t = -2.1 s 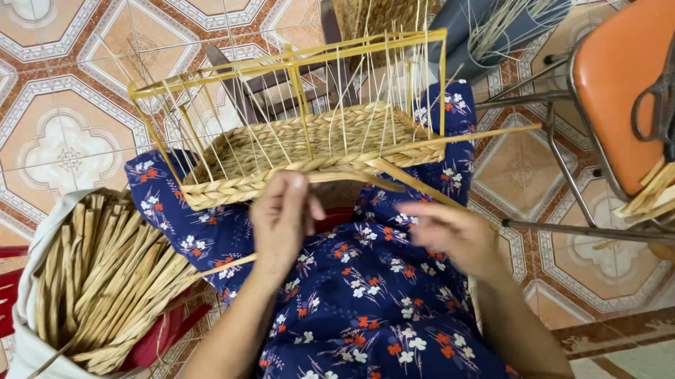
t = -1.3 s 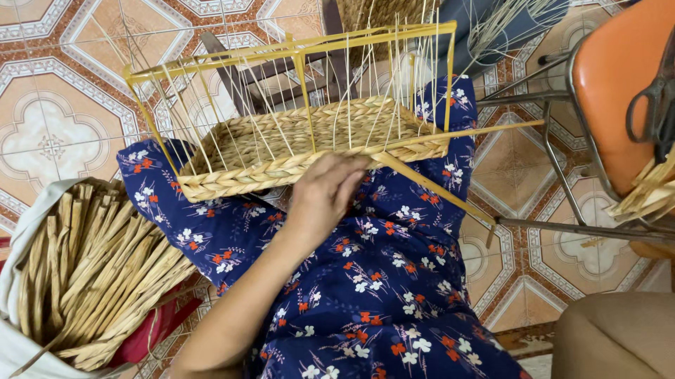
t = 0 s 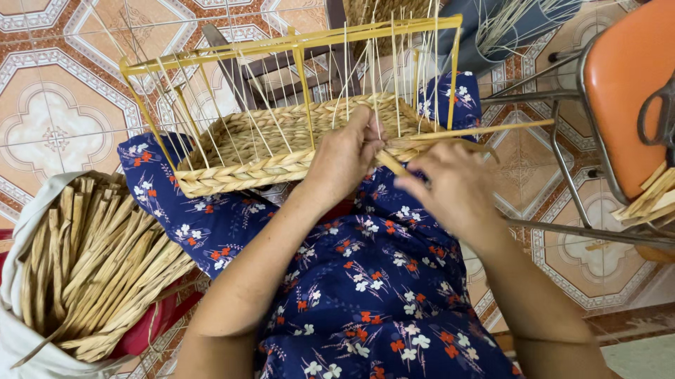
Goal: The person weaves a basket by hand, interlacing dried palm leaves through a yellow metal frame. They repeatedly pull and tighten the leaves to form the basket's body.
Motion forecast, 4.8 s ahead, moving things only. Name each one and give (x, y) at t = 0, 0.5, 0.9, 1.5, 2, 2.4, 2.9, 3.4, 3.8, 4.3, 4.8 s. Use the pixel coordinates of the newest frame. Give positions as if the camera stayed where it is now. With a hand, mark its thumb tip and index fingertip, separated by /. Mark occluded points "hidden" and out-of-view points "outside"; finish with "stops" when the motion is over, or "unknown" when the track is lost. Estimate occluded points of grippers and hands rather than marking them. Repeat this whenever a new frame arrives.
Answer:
left hand: (379, 142)/(373, 132) (391, 140)/(380, 143) (391, 142)/(388, 139) (385, 143)/(395, 117) (399, 134)/(406, 133) (408, 137)/(395, 135) (418, 131)/(411, 134) (417, 131)/(418, 128) (411, 151)/(421, 117) (427, 131)/(416, 130) (428, 130)/(432, 123)
right hand: (398, 186)/(412, 171) (416, 155)/(410, 147) (419, 139)/(406, 139) (460, 137)/(454, 134) (460, 175)/(460, 158) (422, 146)/(419, 135) (450, 144)/(445, 140) (455, 143)/(453, 134) (453, 189)/(459, 175) (436, 140)/(435, 126) (467, 148)/(476, 118)

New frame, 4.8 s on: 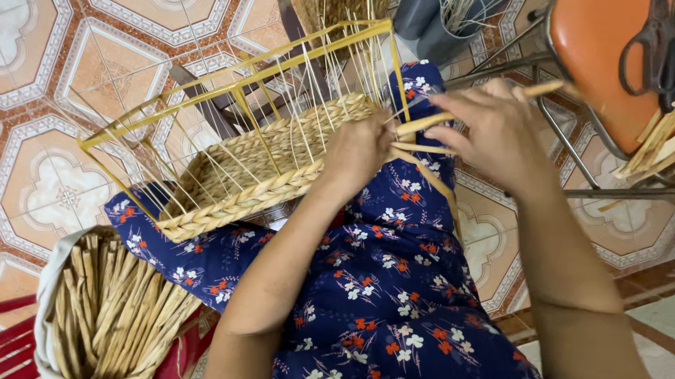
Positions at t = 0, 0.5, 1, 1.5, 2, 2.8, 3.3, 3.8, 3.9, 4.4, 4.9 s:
woven basket with yellow metal frame: (266, 139) (267, 143) (272, 140) (270, 148) (282, 145) (276, 140) (274, 138) (277, 143) (272, 139) (294, 96) (308, 146)
left hand: (394, 129)/(397, 121) (371, 139)/(371, 129) (412, 129)/(400, 131) (407, 130)/(398, 125) (405, 124)/(399, 129) (389, 149)/(410, 126) (412, 130)/(418, 123) (422, 107)/(413, 90) (422, 97)/(409, 85) (352, 118)/(339, 121) (229, 235)/(221, 216)
right hand: (435, 139)/(437, 108) (437, 150)/(453, 129) (443, 132)/(445, 122) (400, 112)/(393, 100) (427, 106)/(427, 97) (478, 84)/(473, 89) (447, 167)/(442, 157) (433, 100)/(420, 83) (447, 98)/(445, 88) (459, 55)/(442, 65) (399, 174)/(423, 127)

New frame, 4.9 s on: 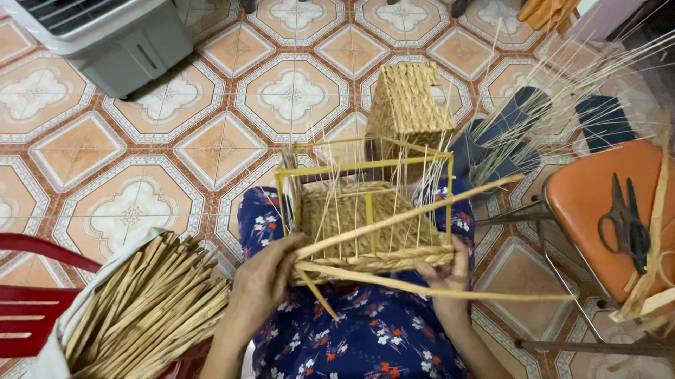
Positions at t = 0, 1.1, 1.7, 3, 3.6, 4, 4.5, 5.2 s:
woven basket with yellow metal frame: (366, 214) (345, 210) (349, 203) (345, 204) (349, 204) (345, 207) (349, 205) (352, 204)
left hand: (299, 251)/(302, 233) (286, 255)/(286, 253) (296, 246)/(304, 245) (317, 249)/(314, 249) (296, 242)/(293, 233) (316, 243)/(310, 239) (324, 256)/(317, 253) (333, 248)/(334, 249)
right hand: (420, 263)/(446, 233) (309, 244)/(306, 240) (354, 276)/(351, 254) (327, 283)/(326, 270) (352, 264)/(354, 252) (347, 310)/(341, 290) (347, 256)/(340, 242) (377, 275)/(383, 261)

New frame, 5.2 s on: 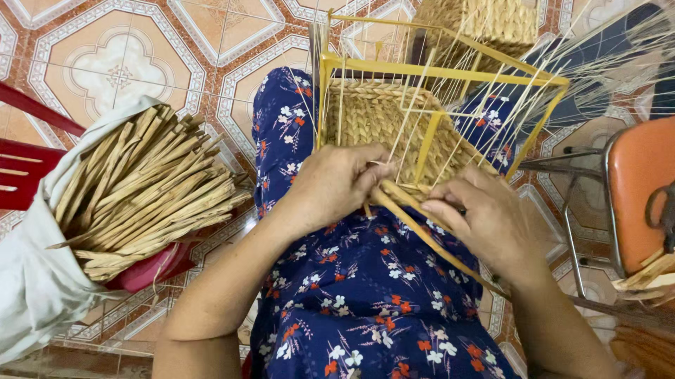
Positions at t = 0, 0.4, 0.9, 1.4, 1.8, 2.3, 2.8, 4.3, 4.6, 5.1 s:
left hand: (385, 173)/(384, 173) (388, 169)/(387, 175) (386, 175)/(387, 153) (381, 197)/(384, 193) (384, 189)/(380, 168) (390, 189)/(377, 185) (386, 187)/(382, 185) (402, 194)/(390, 188) (411, 180)/(407, 178) (397, 196)/(399, 175)
right hand: (424, 211)/(435, 198) (429, 213)/(438, 205) (366, 230)/(393, 199) (406, 199)/(405, 198) (411, 199)/(411, 179) (405, 186)/(406, 179) (419, 195)/(417, 186) (415, 192)/(407, 171) (437, 173)/(439, 141) (448, 174)/(439, 139)

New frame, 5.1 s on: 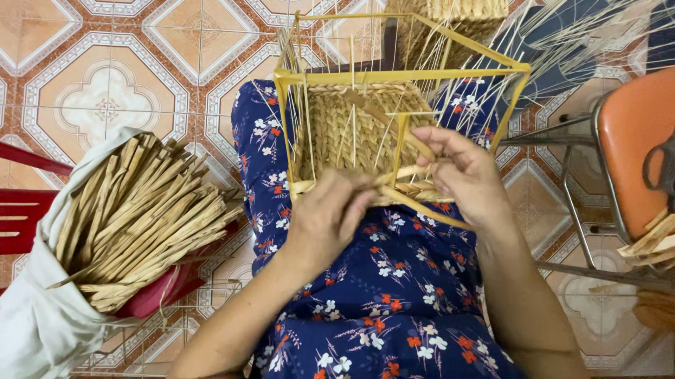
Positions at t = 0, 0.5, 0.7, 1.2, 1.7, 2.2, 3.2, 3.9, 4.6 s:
left hand: (373, 195)/(371, 174) (370, 204)/(389, 169) (385, 224)/(398, 175) (385, 351)/(427, 350) (303, 235)/(296, 183) (368, 232)/(387, 190) (412, 188)/(423, 168) (418, 177)/(416, 172) (416, 189)/(415, 182)
right hand: (427, 165)/(415, 130) (463, 185)/(468, 175) (479, 189)/(493, 183) (492, 186)/(506, 176) (496, 203)/(484, 203) (468, 216)/(469, 196) (465, 198)/(476, 168) (444, 218)/(453, 200) (437, 176)/(436, 172)

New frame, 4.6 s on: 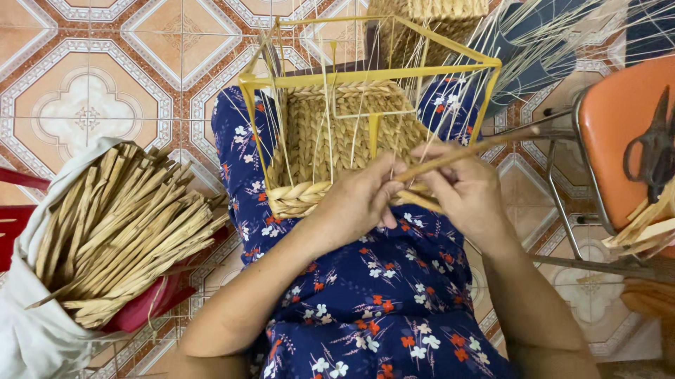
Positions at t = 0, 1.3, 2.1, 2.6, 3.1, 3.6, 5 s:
dried palm leaf strip: hidden hidden (174, 205) (261, 194) (536, 203) (439, 175) (452, 184)
left hand: (399, 186)/(399, 179) (184, 172)/(180, 154) (174, 209)/(168, 210) (382, 195)/(368, 161) (423, 212)/(425, 198) (408, 179)/(409, 170) (406, 177)/(407, 161)
right hand: (421, 172)/(419, 168) (517, 171)/(521, 166) (479, 172)/(481, 170) (413, 198)/(417, 147) (620, 221)/(623, 213) (541, 208)/(541, 193) (432, 219)/(438, 204)

